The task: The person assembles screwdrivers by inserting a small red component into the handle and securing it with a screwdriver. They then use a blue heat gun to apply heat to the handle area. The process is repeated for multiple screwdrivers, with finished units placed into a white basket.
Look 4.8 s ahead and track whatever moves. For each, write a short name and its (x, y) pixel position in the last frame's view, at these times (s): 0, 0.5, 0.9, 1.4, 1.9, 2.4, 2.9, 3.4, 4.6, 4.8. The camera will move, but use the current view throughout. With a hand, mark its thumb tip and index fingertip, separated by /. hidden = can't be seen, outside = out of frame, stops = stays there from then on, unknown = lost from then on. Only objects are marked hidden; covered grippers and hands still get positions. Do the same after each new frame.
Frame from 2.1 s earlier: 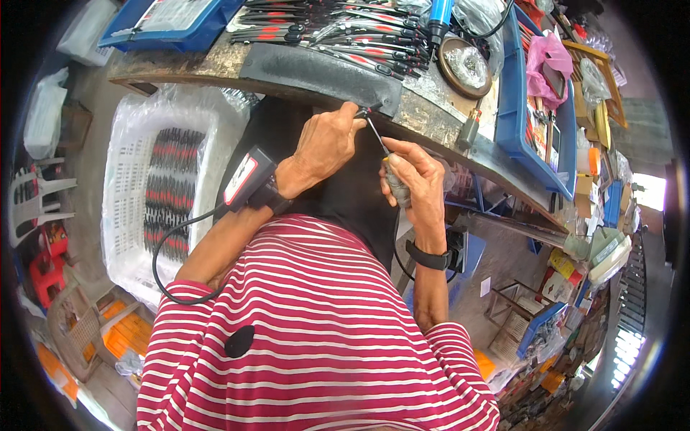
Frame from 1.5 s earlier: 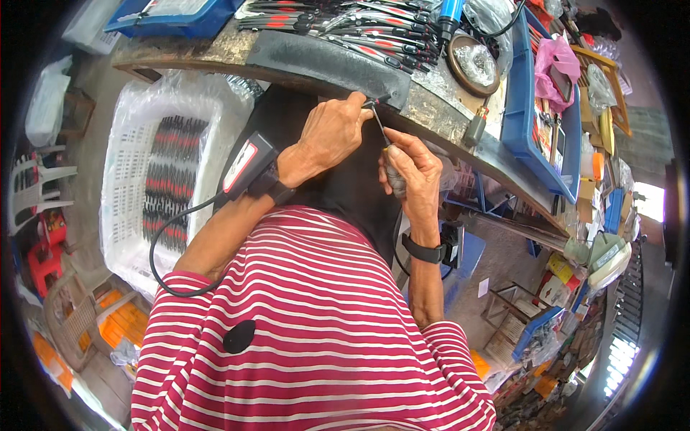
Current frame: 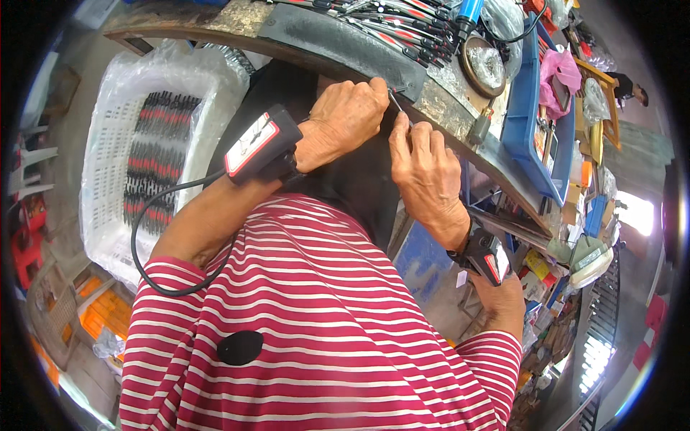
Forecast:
small screwdriver with yellow, tape-wrapped handle: (409, 125) (410, 141) (412, 138) (412, 157) (407, 158) (362, 137) (352, 143) (344, 142) (304, 110) (317, 127)
slim black and red assembled part: (385, 94) (388, 94) (388, 95) (388, 94) (384, 95) (321, 110) (331, 125) (314, 128) (192, 87) (123, 120)
left hand: (372, 107)/(365, 99) (372, 112)/(367, 100) (371, 111)/(369, 100) (372, 109)/(368, 97) (378, 104)/(370, 96) (333, 102)/(344, 102) (336, 116)/(342, 112) (320, 145)/(310, 114) (184, 81)/(186, 78) (125, 116)/(127, 117)
right hand: (409, 145)/(404, 113) (405, 144)/(401, 117) (403, 138)/(401, 119) (404, 132)/(400, 117) (406, 134)/(399, 119) (350, 139)/(358, 122) (334, 144)/(346, 132) (326, 146)/(336, 134) (289, 122)/(295, 108) (306, 136)/(309, 125)

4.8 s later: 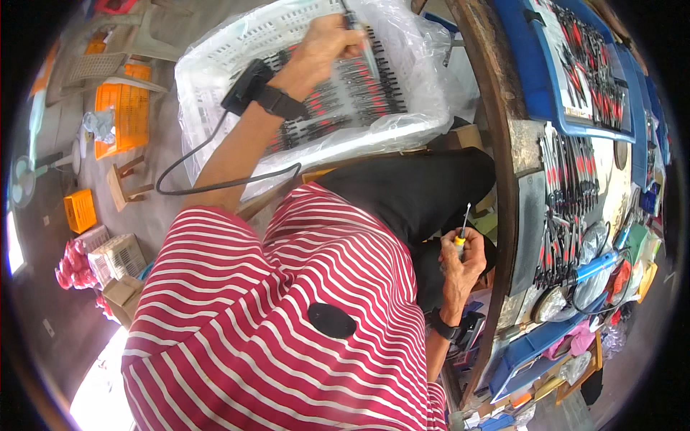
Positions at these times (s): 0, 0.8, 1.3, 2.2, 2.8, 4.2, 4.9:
small screwdriver with yellow, tape-wrapped handle: (459, 242) (449, 247) (449, 249) (452, 228) (437, 176) (428, 164) hidden
slim black and red assembled part: (359, 38) (340, 110) (297, 108) (464, 169) hidden (471, 276) (540, 255)
left hand: (365, 39)/(363, 40) (333, 118)/(333, 114) (299, 102)/(299, 105) (437, 169)/(446, 161) (436, 249)/(443, 251) (463, 277)/(476, 273) (530, 252)/(542, 251)
right hand: (448, 239)/(456, 232) (441, 246)/(447, 238) (441, 244)/(443, 239) (440, 223)/(442, 222) (427, 175)/(427, 168) (416, 169)/(412, 159) (423, 187)/(418, 163)

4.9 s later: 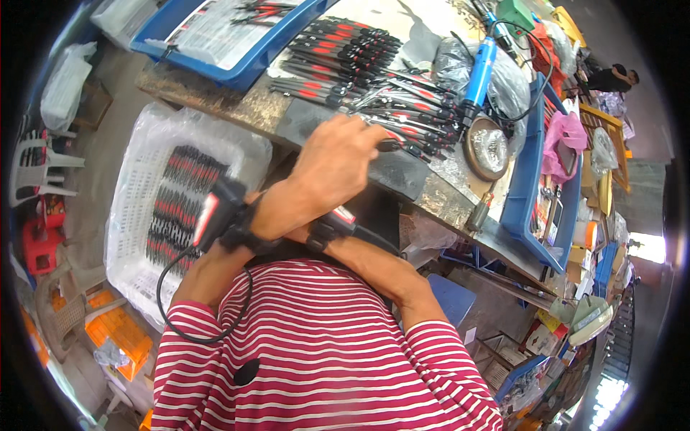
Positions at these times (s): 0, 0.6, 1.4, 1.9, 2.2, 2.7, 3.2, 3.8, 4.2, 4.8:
small screwdriver with yellow, tape-wrapped handle: hidden hidden hidden (397, 217) (501, 188) (491, 194) (487, 198) hidden hidden hidden
blue corded electric screwdriver: (481, 73) (481, 73) (481, 73) (481, 73) (481, 73) (481, 73) (481, 73) (481, 73) (481, 66) (514, 82)
slim black and red assembled part: (386, 142) (431, 153) (401, 143) stops
slim black and red assembled part: (307, 94) (307, 94) (307, 94) (307, 94) (307, 94) (307, 94) (307, 94) (307, 94) (307, 94) (354, 105)
left hand: (369, 154)/(380, 139) (425, 154)/(436, 147) (331, 107)/(344, 94) (326, 104)/(339, 97) (324, 105)/(337, 96) (322, 101)/(335, 92) (322, 91)/(347, 78) (324, 110)/(349, 97) (337, 105)/(357, 94) (357, 108)/(357, 93)
right hand: (266, 211)/(253, 199) (269, 243)/(262, 229) (264, 251)/(254, 242) (379, 221)/(385, 193) (495, 186)/(514, 165) (494, 199)/(504, 184) (479, 205)/(493, 196) (501, 170)/(513, 162) (474, 86)/(490, 83) (513, 82)/(510, 76)

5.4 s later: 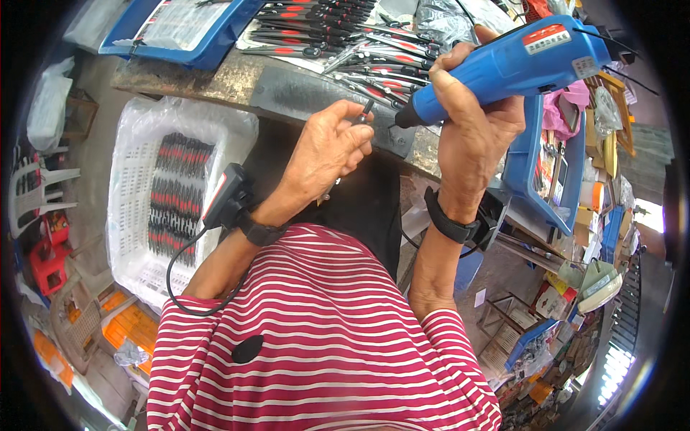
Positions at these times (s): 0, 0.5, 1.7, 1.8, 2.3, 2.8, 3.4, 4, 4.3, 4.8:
blue corded electric screwdriver: (507, 69) (482, 65) (494, 95) (499, 94) (482, 89) (478, 90) (470, 88) (475, 85) (479, 91) (496, 115)
slim black and red assembled part: (354, 129) (357, 121) (360, 145) (362, 145) (363, 145) (363, 145) (364, 141) (367, 135) (366, 137) (363, 146)
left hand: (371, 128)/(370, 120) (360, 122)/(361, 105) (373, 142)/(365, 122) stops
right hand: (441, 77)/(481, 33) (415, 83)/(450, 43) (441, 70)/(449, 63) (447, 66)/(456, 56) (440, 60)/(452, 41) (434, 63)/(444, 46) (431, 73)/(432, 54) (408, 78)/(398, 64) (411, 73)/(413, 65) (440, 82)/(452, 69)

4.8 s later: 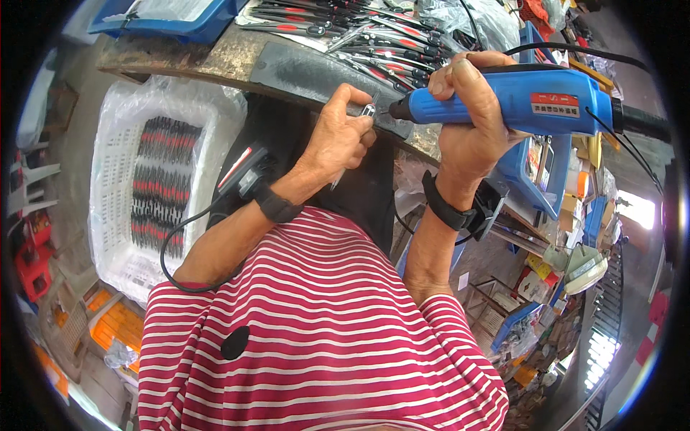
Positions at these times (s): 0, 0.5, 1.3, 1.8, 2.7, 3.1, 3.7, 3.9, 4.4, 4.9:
blue corded electric screwdriver: (512, 101) (501, 96) (497, 83) (490, 74) (496, 83) (504, 94) (503, 90) (500, 86) (503, 86) (497, 81)
slim black and red assembled part: (358, 127) (351, 137) (343, 129) (341, 130) (346, 129) (362, 125) (366, 120) stops
left hand: (372, 119)/(370, 104) (366, 111)/(370, 102) (344, 99)/(368, 103) (339, 97)/(367, 103) (360, 113)/(363, 102) (371, 124)/(371, 106) stops
right hand: (458, 67)/(469, 56) (459, 63)/(470, 58) (441, 56)/(454, 51) (432, 49)/(445, 41) (448, 53)/(455, 47) (461, 66)/(473, 55) (462, 54)/(469, 41) (454, 51)/(465, 38) (454, 49)/(471, 34) (456, 48)/(473, 29)

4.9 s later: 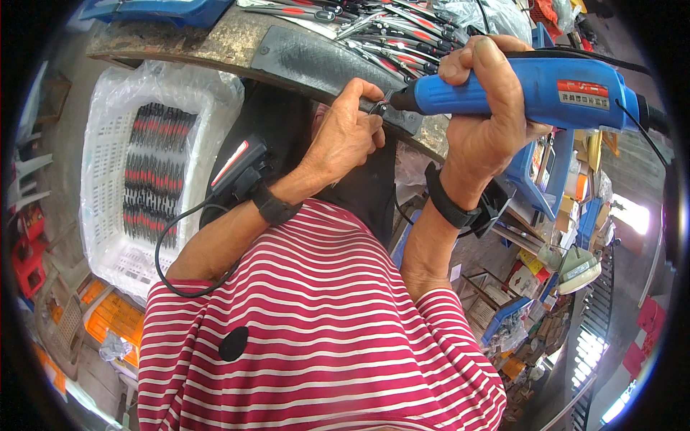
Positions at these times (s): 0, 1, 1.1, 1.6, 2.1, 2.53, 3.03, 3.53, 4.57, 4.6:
blue corded electric screwdriver: (525, 92) (498, 53) (504, 59) (535, 91) (494, 43) (473, 32) (470, 31) (463, 15) (449, 32) (449, 32)
slim black and red assembled part: (375, 112) (372, 107) (372, 106) (366, 119) (360, 128) (357, 127) (350, 114) (339, 96) (443, 107) (443, 107)
left hand: (383, 118)/(379, 100) (380, 118)/(379, 99) (379, 118)/(379, 100) (379, 116)/(378, 98) (367, 91)/(387, 101) (366, 95)/(386, 103) unknown
right hand: (487, 52)/(504, 34) (430, 36)/(436, 38) (429, 37)/(436, 39) (516, 55)/(516, 56) (481, 13)/(482, 21) (464, 18)/(465, 24) (462, 23)/(465, 34) (457, 13)/(476, 26) (552, 218)/(553, 155) (550, 217)/(551, 155)

